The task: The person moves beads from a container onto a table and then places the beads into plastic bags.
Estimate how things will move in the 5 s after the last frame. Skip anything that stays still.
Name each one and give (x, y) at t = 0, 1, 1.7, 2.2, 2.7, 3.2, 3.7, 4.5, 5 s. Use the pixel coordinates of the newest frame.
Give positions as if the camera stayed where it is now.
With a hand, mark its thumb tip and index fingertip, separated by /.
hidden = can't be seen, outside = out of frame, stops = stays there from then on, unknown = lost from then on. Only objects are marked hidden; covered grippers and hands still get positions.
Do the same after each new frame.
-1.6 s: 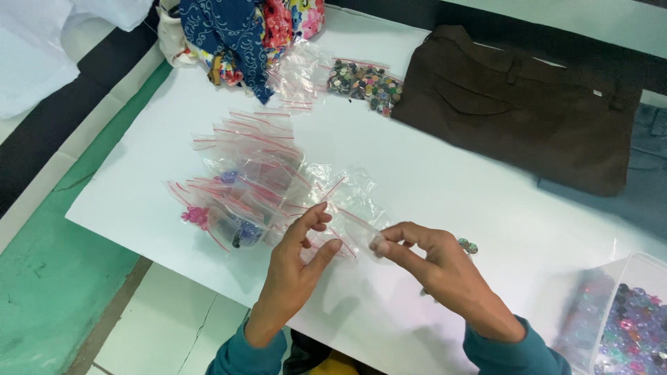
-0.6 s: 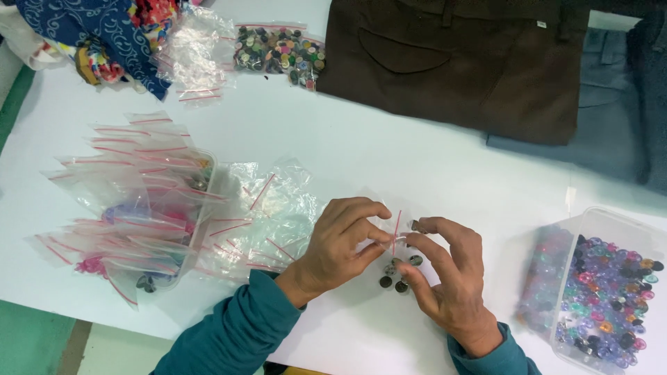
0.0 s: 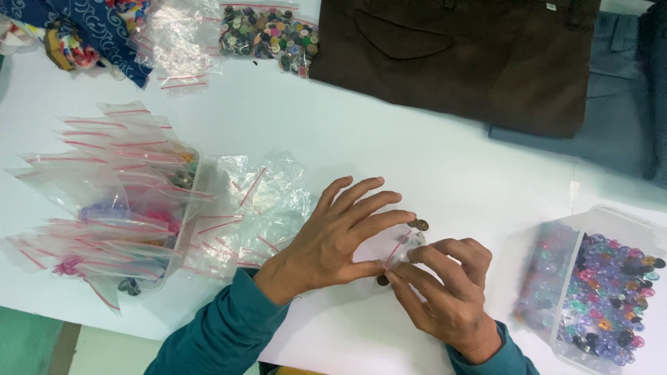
round metal button: (404, 239) (404, 239) (404, 239) (404, 239) (405, 241) (421, 244) hidden hidden hidden
round metal button: (395, 261) (395, 261) (395, 261) (395, 261) (395, 261) (395, 261) (395, 261) (420, 250) hidden
left hand: (392, 264)/(407, 216) (394, 274)/(397, 223) (395, 276)/(400, 221) (396, 276)/(402, 219) (396, 275)/(401, 220) (396, 276)/(402, 220) (392, 271)/(399, 215) (395, 277)/(401, 221) (396, 279)/(402, 223)
right hand: (392, 268)/(397, 267) (435, 223)/(436, 210) (423, 222)/(420, 218) (421, 246)/(420, 236) (413, 243)/(406, 235) (425, 250)/(426, 238) (421, 253)/(423, 241) (426, 257)/(422, 244) (416, 273)/(411, 263)

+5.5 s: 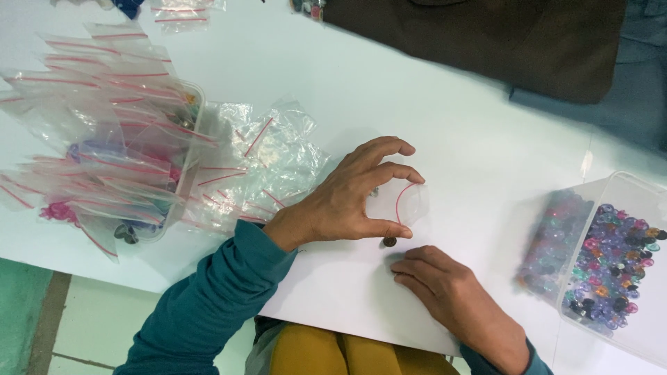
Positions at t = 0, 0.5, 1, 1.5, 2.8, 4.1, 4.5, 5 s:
small clear zip bag with red seal: (398, 203) (396, 204) (384, 177) (394, 193) (421, 172) (416, 178) (435, 175) (419, 174)
left hand: (407, 236)/(418, 182) (408, 239)/(418, 183) (397, 211)/(405, 155) (402, 229)/(416, 174) (400, 194)/(416, 163) (399, 184)/(391, 187) (404, 191)/(408, 185) (408, 209)/(406, 187)
right hand: (400, 278)/(394, 263) (425, 221)/(420, 205) (375, 259)/(373, 245) (422, 247)/(417, 235) (401, 204)/(413, 192) (414, 194)/(405, 204) (431, 195)/(427, 195) (419, 196)/(418, 191)

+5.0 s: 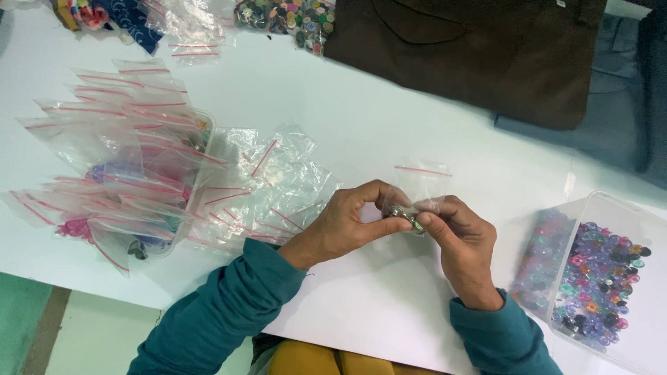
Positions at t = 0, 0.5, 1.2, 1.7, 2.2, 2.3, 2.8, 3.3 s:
small clear zip bag with red seal: (417, 194) (423, 196) (423, 215) (425, 207) (420, 210) (417, 206) stops
left hand: (408, 227)/(405, 206) (408, 232)/(406, 200) (410, 236)/(403, 222) (407, 216)/(400, 215) (403, 208)/(402, 203) stops

